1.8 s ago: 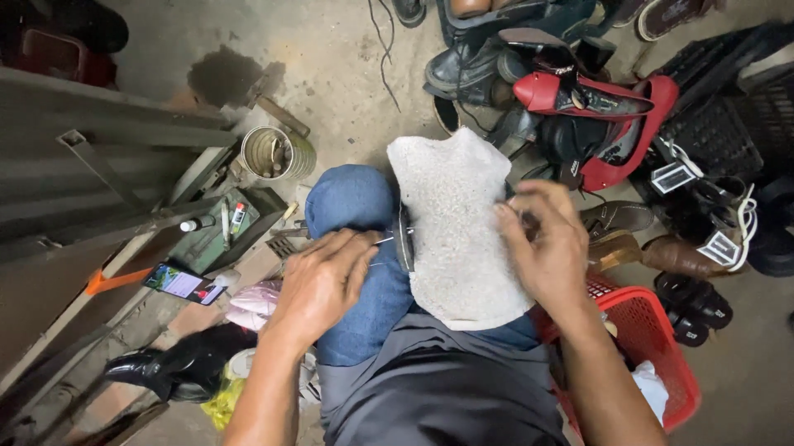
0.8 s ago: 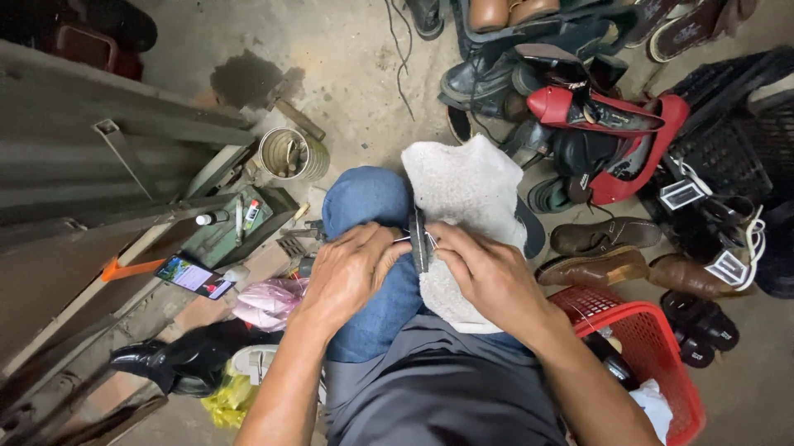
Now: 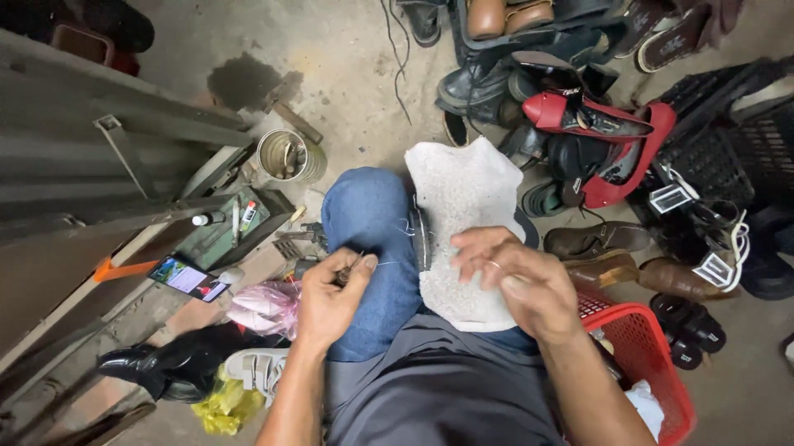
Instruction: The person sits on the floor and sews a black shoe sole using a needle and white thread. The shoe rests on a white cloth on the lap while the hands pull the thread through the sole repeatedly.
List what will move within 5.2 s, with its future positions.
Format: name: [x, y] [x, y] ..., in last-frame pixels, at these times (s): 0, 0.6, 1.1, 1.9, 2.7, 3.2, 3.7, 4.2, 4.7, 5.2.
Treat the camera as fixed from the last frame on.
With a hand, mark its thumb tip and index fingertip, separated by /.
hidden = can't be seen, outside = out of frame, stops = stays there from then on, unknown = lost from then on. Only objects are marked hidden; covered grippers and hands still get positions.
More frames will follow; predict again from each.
black shoe sole: [422, 239] [427, 239] [442, 237] [422, 240] [422, 240] [422, 240] [431, 240] [459, 242] [478, 227] [486, 224]
sewing awl needle: [346, 270] [410, 287] [417, 239] hidden [270, 272] [385, 262] [402, 267] [424, 260] [452, 228] [477, 222]
white thread: [403, 232] [364, 271] [426, 218] [372, 259] [369, 243] [408, 239] [357, 253] [446, 243] [467, 219] [414, 224]
left hand: [371, 260]/[368, 283] [429, 282]/[424, 300] [428, 231]/[428, 229] [264, 334]/[252, 325] [278, 281]/[275, 268] [394, 263]/[410, 247] [408, 265]/[428, 244] [435, 256]/[456, 236] [451, 238]/[463, 213] [472, 234]/[494, 217]
right hand: [505, 283]/[482, 289] [436, 266]/[449, 259] [440, 248]/[463, 263] [490, 226]/[498, 212] [456, 242]/[456, 208] [437, 276]/[433, 232] [422, 267]/[459, 271] [448, 268]/[483, 287] [479, 247]/[499, 241] [493, 244]/[499, 238]

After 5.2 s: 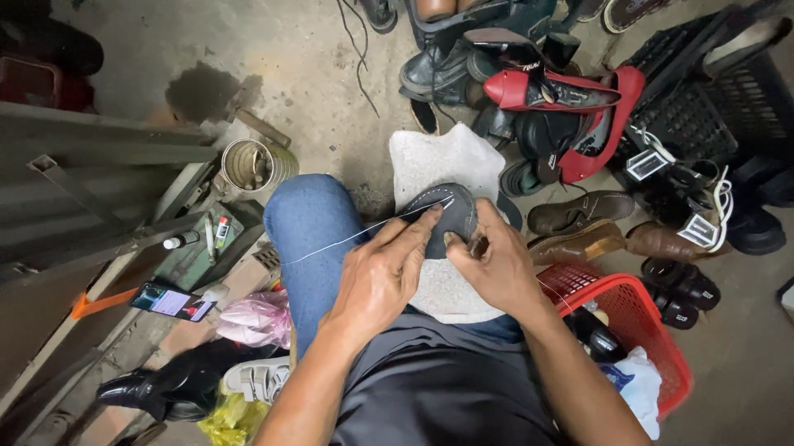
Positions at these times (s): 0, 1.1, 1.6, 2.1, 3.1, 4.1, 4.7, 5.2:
black shoe sole: [442, 221] [398, 232] [382, 234] [382, 237] [385, 236] [407, 223] [396, 232] [386, 236]
sewing awl needle: [427, 223] [380, 219] [362, 216] [362, 221] [316, 256] [375, 225] [210, 364] [244, 305]
white thread: [362, 233] [362, 233] [356, 245] [397, 235] [341, 234] [379, 210] [352, 244] [322, 267]
left hand: [422, 236]/[444, 215] [365, 225]/[385, 223] [352, 222]/[364, 225] [365, 225]/[360, 230] [342, 249]/[336, 271] [384, 215]/[391, 212] [222, 362]/[221, 384] [257, 296]/[241, 277]
right hand: [454, 239]/[460, 232] [395, 248]/[406, 225] [446, 203]/[450, 186] [416, 235]/[400, 235] [448, 263]/[432, 265] [405, 236]/[420, 220] [402, 255]/[421, 244] [469, 211]/[478, 176]

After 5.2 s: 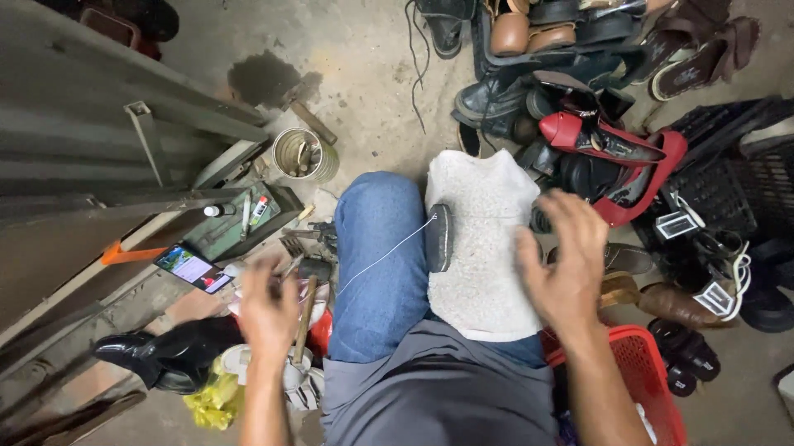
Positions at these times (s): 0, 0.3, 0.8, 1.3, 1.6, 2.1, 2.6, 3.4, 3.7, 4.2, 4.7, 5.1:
black shoe sole: [438, 238] [438, 238] [448, 234] [475, 232] [498, 233] [493, 233] [468, 234] [440, 235] [443, 236] [441, 235] [442, 238] [433, 241]
sewing awl needle: [278, 284] [404, 252] [418, 254] [441, 242] [494, 225] [498, 224] [459, 218] [429, 211] [432, 214] [428, 212] [432, 218] [365, 230]
white thread: [387, 254] [421, 234] [445, 227] [484, 219] [471, 240] [471, 240] [471, 240] [501, 197] [511, 212] [509, 211] [506, 208] [438, 211]
left hand: [291, 277]/[280, 256] [420, 253]/[421, 228] [429, 252]/[444, 232] [452, 257]/[456, 220] [481, 255]/[495, 227] [487, 243]/[504, 226] [441, 236]/[464, 227] [420, 224]/[419, 229] [431, 215]/[425, 227] [428, 213]/[420, 227] [438, 221]/[426, 227] [405, 232]/[361, 249]
right hand: [523, 227]/[539, 196] [460, 230]/[465, 233] [437, 270]/[469, 246] [479, 246]/[500, 266] [501, 247]/[516, 256] [497, 251]/[508, 244] [466, 240]/[484, 233] [517, 215]/[525, 198] [475, 237]/[468, 230] [482, 249]/[470, 242] [469, 223]/[459, 207] [467, 233]/[461, 192]

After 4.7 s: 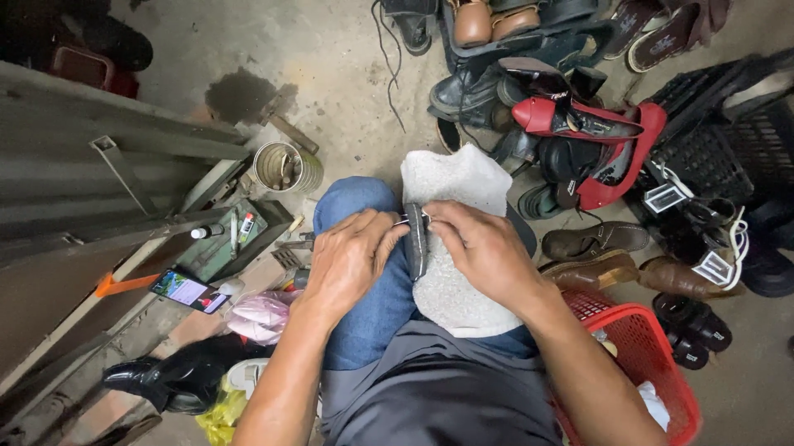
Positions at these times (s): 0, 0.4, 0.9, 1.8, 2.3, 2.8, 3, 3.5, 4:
sewing awl needle: [399, 223] [339, 239] [340, 264] [391, 231] [394, 246] [392, 235] [349, 275] [235, 391] [353, 265]
white thread: [427, 218] [374, 225] [365, 241] [401, 219] [408, 224] [412, 215] [404, 224] [378, 257] [374, 238]
left hand: [405, 225]/[395, 232] [379, 238]/[338, 259] [363, 256]/[355, 280] [408, 230]/[409, 218] [411, 236]/[406, 259] [410, 229]/[410, 224] [368, 290]/[361, 294] [240, 397]/[232, 411] [380, 259]/[362, 216]
right hand: [437, 225]/[426, 209] [436, 235]/[424, 195] [492, 254]/[470, 258] [420, 251]/[440, 249] [426, 244]/[442, 251] [424, 239]/[442, 249] [436, 231]/[454, 248] [438, 243]/[453, 232] [536, 226]/[531, 259]

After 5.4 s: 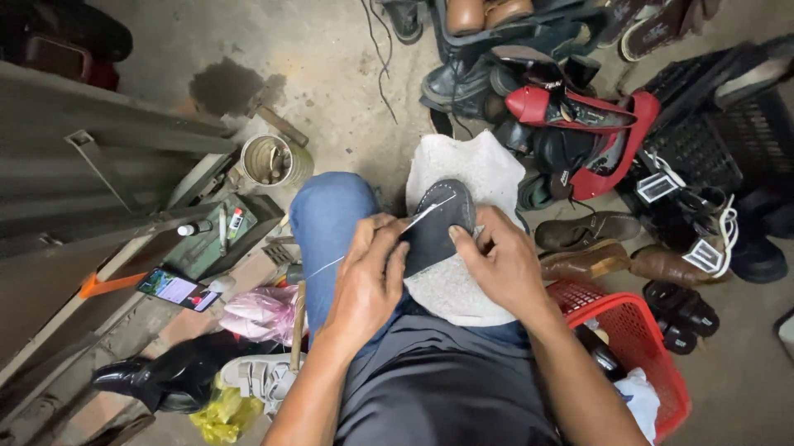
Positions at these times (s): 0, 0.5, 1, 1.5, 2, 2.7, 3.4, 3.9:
black shoe sole: [438, 224] [452, 220] [452, 219] [426, 229] [408, 236] [415, 235] [412, 237] [398, 243]
sewing awl needle: [399, 238] [438, 223] [441, 220] [412, 211] [390, 215] [402, 215] [392, 216] [306, 244]
white thread: [419, 217] [366, 247] [366, 247] [391, 227] [416, 208] [428, 207] [420, 209] [353, 225]
left hand: [405, 244]/[414, 218] [440, 238]/[453, 221] [436, 239]/[450, 222] [398, 229]/[420, 217] [378, 223]/[393, 221] [407, 216]/[398, 227] [402, 225]/[388, 224] [341, 239]/[303, 262]
right hand: [453, 228]/[464, 232] [461, 227]/[472, 240] [465, 229]/[473, 228] [425, 233]/[445, 236] [505, 204]/[513, 188] [439, 215]/[431, 207] [434, 219]/[421, 182] [428, 222]/[419, 193]

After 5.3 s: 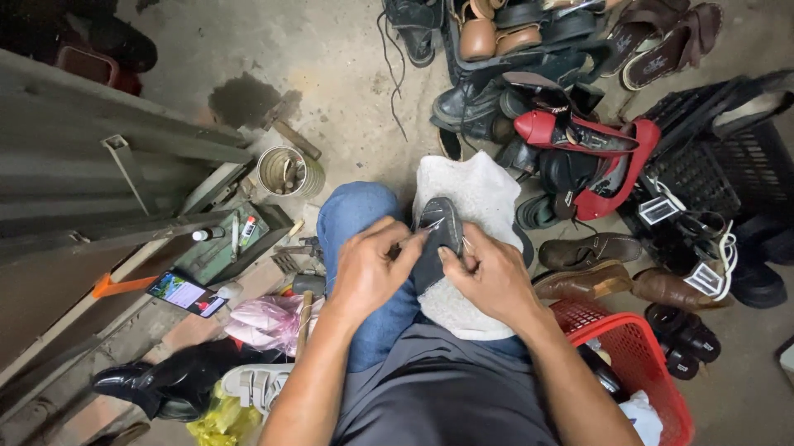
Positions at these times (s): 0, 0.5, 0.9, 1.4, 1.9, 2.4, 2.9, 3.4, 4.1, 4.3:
black shoe sole: [437, 242] [435, 241] [423, 249] [420, 250] [420, 250] [430, 249] [443, 242] [465, 240] [474, 238] [474, 238]
sewing awl needle: [404, 242] [407, 240] [234, 351] [245, 351] [389, 259] [401, 262] [419, 263] [435, 241] [474, 243] [474, 241]
white thread: [431, 227] [426, 213] [366, 266] [373, 264] [412, 239] [425, 235] [351, 281] [450, 226] [395, 260] [395, 260]
left hand: [419, 236]/[408, 257] [427, 242]/[423, 236] [254, 346]/[247, 351] [261, 357]/[245, 342] [402, 262]/[409, 247] [411, 264]/[424, 245] [428, 262]/[443, 240] [442, 255]/[447, 230] [460, 265]/[478, 250] [455, 265]/[476, 251]
right hand: [439, 259]/[461, 258] [434, 258]/[460, 265] [438, 270]/[445, 239] [521, 229]/[534, 221] [491, 235]/[480, 230] [452, 239]/[456, 238] [444, 275]/[477, 267] [474, 261]/[498, 269] [481, 258]/[500, 266] [481, 257]/[501, 267]

